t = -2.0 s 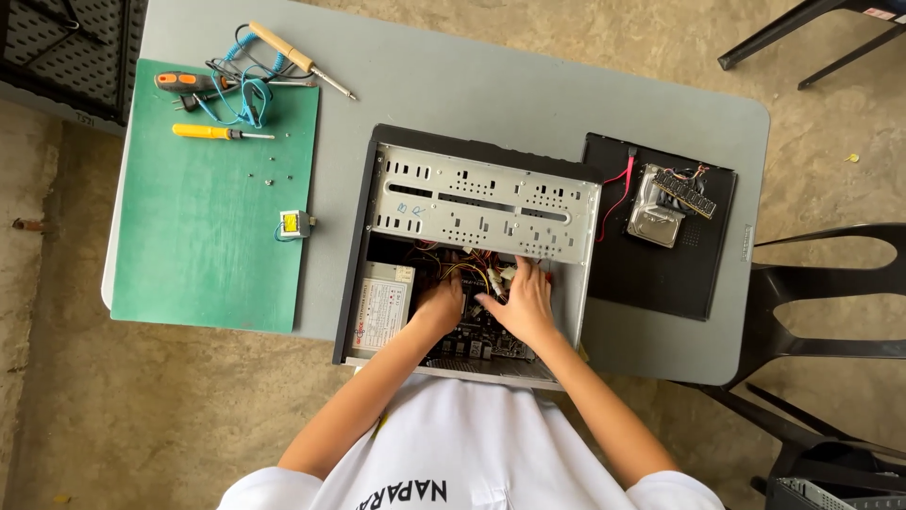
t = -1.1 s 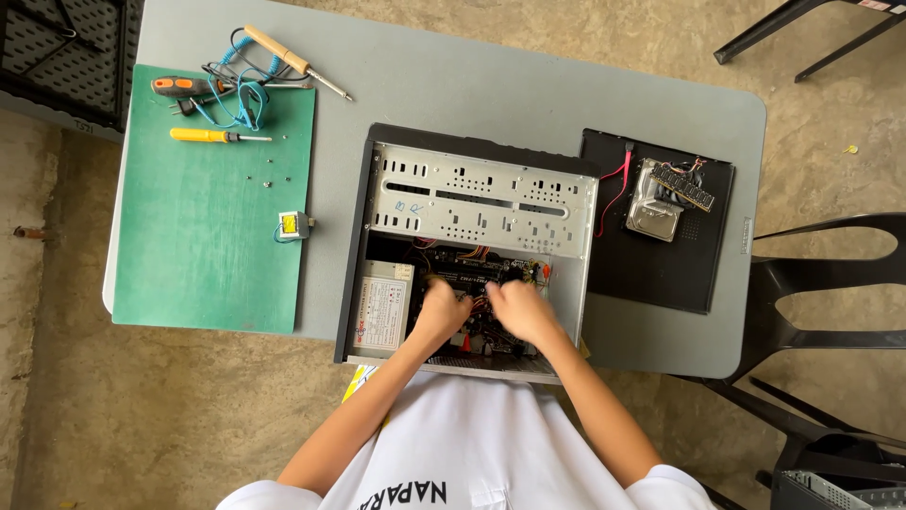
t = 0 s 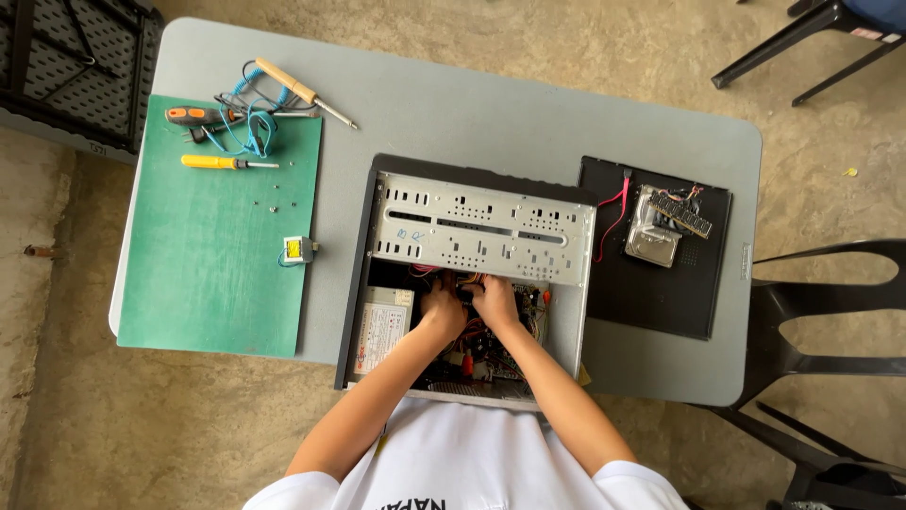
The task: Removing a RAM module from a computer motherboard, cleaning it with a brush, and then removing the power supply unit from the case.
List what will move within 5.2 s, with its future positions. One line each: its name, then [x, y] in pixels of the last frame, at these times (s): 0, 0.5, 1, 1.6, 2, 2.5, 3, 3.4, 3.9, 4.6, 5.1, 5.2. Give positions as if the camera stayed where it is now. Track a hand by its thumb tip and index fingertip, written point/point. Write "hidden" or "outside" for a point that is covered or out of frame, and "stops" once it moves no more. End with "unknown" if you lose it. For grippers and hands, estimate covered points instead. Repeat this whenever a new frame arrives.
bundle of multicoloured power cables: [469, 296] [469, 297] [469, 293] [475, 296] [480, 318] [473, 323] [467, 320] [466, 319] [467, 319] [473, 311] [466, 288] [463, 284]
left hand: [464, 309]/[449, 285] [461, 310]/[451, 278] [461, 308]/[449, 275] [462, 307]/[451, 272] [464, 363]/[445, 330] [454, 343]/[446, 330] [456, 317]/[451, 312] [456, 312]/[451, 290] [460, 316]/[454, 302] [447, 338]/[462, 298] [450, 305]/[441, 291] [448, 293]/[441, 283]
right hand: [467, 283]/[471, 283] [479, 288]/[483, 295] [480, 282]/[486, 298] [474, 293]/[481, 290] [490, 308]/[502, 295] [486, 298]/[496, 290] [467, 284]/[465, 284] [469, 284]/[468, 282] [474, 296]/[467, 285] [495, 306]/[475, 278] [526, 313]/[511, 305] [552, 324]/[541, 312]

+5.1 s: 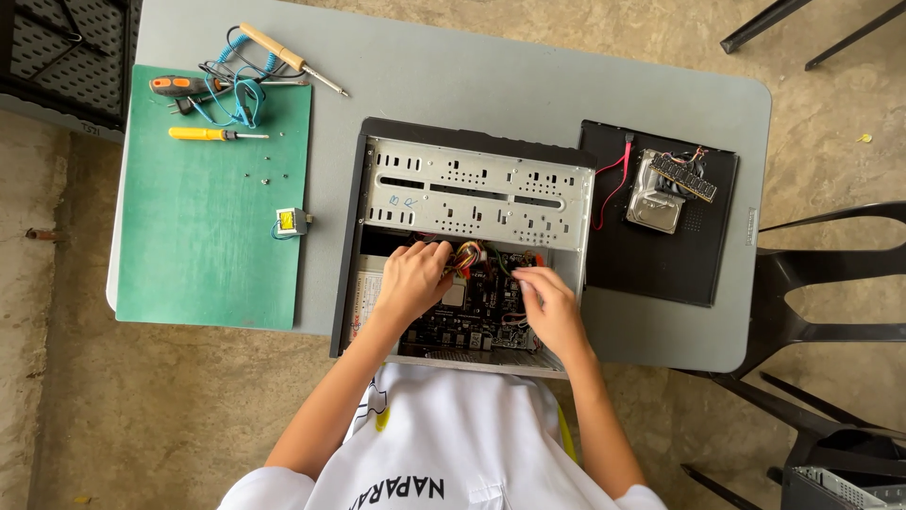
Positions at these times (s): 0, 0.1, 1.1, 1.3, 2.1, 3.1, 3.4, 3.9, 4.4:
open computer case: [463, 246] [463, 246] [463, 246] [467, 250] [455, 264] [462, 251] [455, 245] stops
long screwdriver with orange and black handle: hidden hidden hidden hidden [585, 223] [591, 223] [606, 231] [669, 389] [592, 384]
left hand: [450, 276]/[441, 262] [448, 264]/[441, 253] [433, 267]/[445, 257] [363, 247]/[333, 213] [338, 299]/[334, 275] [346, 293]/[340, 269] [398, 371]/[384, 318] [410, 270]/[384, 241] [412, 271]/[377, 274]
right hand: [528, 282]/[513, 274] [555, 291]/[542, 279] [557, 316]/[575, 305] [568, 316]/[576, 305] [563, 317]/[570, 298] [589, 268]/[596, 272] [627, 267]/[627, 275] [791, 367]/[743, 382] [608, 360]/[577, 380]

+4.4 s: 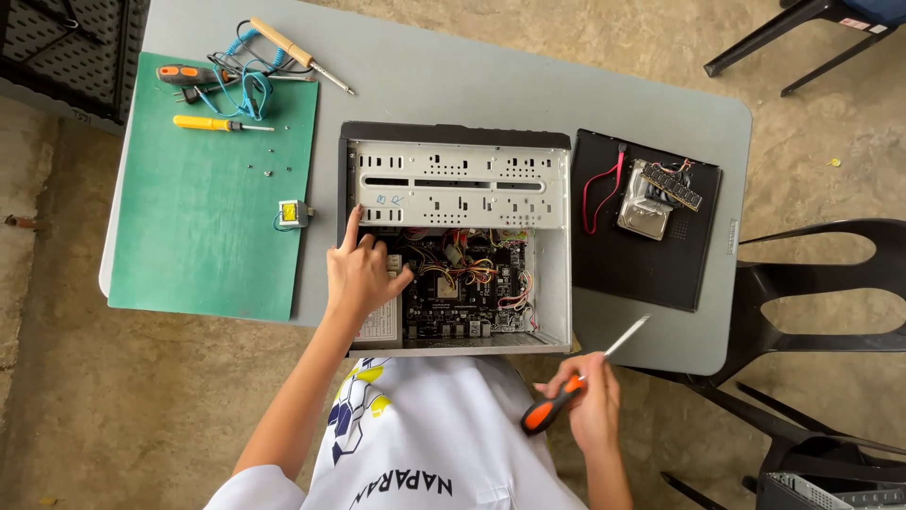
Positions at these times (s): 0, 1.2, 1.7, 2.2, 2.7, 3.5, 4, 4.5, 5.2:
open computer case: [456, 241] [462, 191] [463, 192] [469, 199] stops
long screwdriver with orange and black handle: [582, 377] [593, 289] [503, 395] [446, 401] [441, 396] [443, 402] [444, 409] [444, 411] [447, 404]
left hand: [410, 266]/[376, 268] [420, 223]/[397, 230] [420, 215]/[394, 237] [427, 225]/[403, 252] stops
right hand: [597, 356]/[568, 375] [588, 278]/[587, 274] [505, 417]/[497, 388] [449, 412]/[441, 389] [447, 409]/[434, 399] [448, 409]/[433, 398] [451, 415]/[444, 432] [449, 413]/[447, 439] [453, 423]/[452, 404]

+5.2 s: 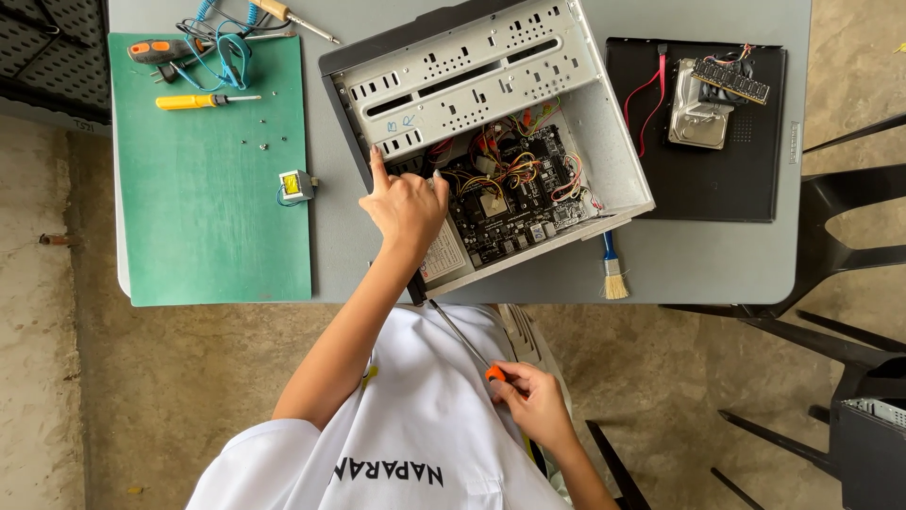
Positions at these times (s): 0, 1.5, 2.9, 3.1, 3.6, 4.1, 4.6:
right hand: [496, 385]/[492, 365] [504, 380]/[518, 407] [486, 397]/[490, 406] [485, 388]/[514, 385] [501, 398]/[484, 392] [510, 387]/[488, 398] [485, 396]/[491, 387]

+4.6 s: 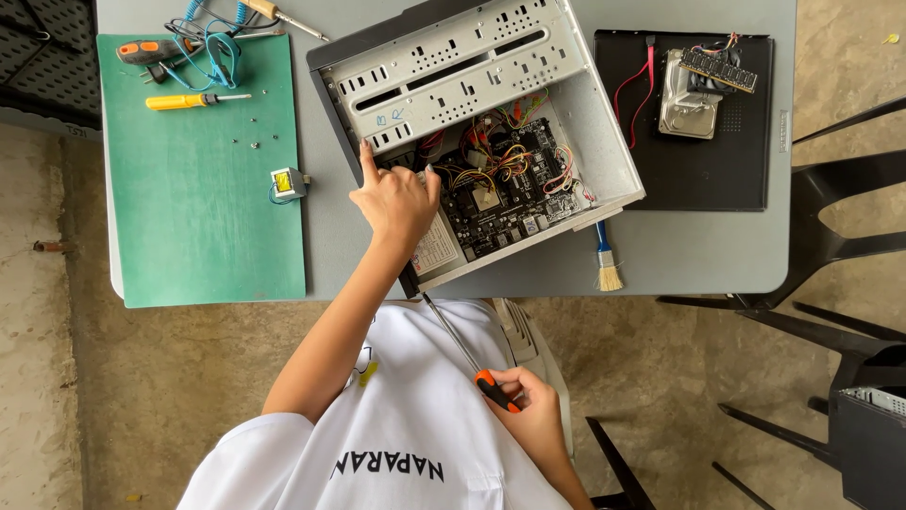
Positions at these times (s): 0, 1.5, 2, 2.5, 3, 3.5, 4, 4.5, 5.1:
long screwdriver with orange and black handle: [478, 368] [483, 365] [479, 366] [482, 364] [483, 366] [481, 366] [478, 366] [481, 368] [567, 338]
left hand: [429, 168]/[410, 200] [367, 264]/[354, 246] [421, 302]/[422, 300] [422, 295]/[425, 298] [415, 300]/[422, 297] [416, 302]/[426, 304] [422, 306]/[427, 297] [418, 300]/[423, 301] [478, 318]/[477, 340]
right hand: [479, 388]/[485, 380] [503, 380]/[485, 370] [479, 386]/[486, 365] [482, 384]/[487, 391] [489, 387]/[478, 373] [487, 386]/[477, 372] [484, 399]/[488, 393] [491, 396]/[499, 392] [520, 357]/[525, 344]

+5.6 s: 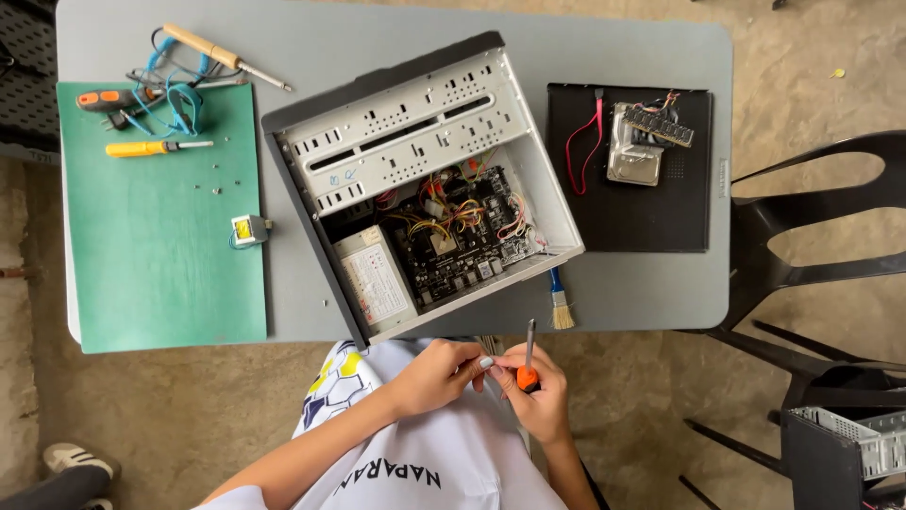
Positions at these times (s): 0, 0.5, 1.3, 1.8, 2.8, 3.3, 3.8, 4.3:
open computer case: [422, 188] [419, 202] [418, 208] [420, 206] [405, 237] [400, 237] [392, 235] [392, 235]
long screwdriver with orange and black handle: [528, 367] [629, 270] [563, 177] [593, 231] [578, 244] [576, 240] [547, 236] [547, 236]
left hand: [490, 361]/[483, 381] [481, 341]/[484, 301] [451, 315]/[455, 317] [449, 312]/[452, 319] [389, 357]/[398, 360] [383, 361]/[392, 361] [282, 381]/[266, 383] [307, 361]/[299, 368]
right hand: [496, 370]/[496, 365] [592, 275]/[593, 278] [554, 188]/[557, 185] [580, 250]/[593, 239] [562, 264]/[585, 249] [567, 262]/[587, 249] [548, 240]/[547, 226] [328, 279]/[329, 240]

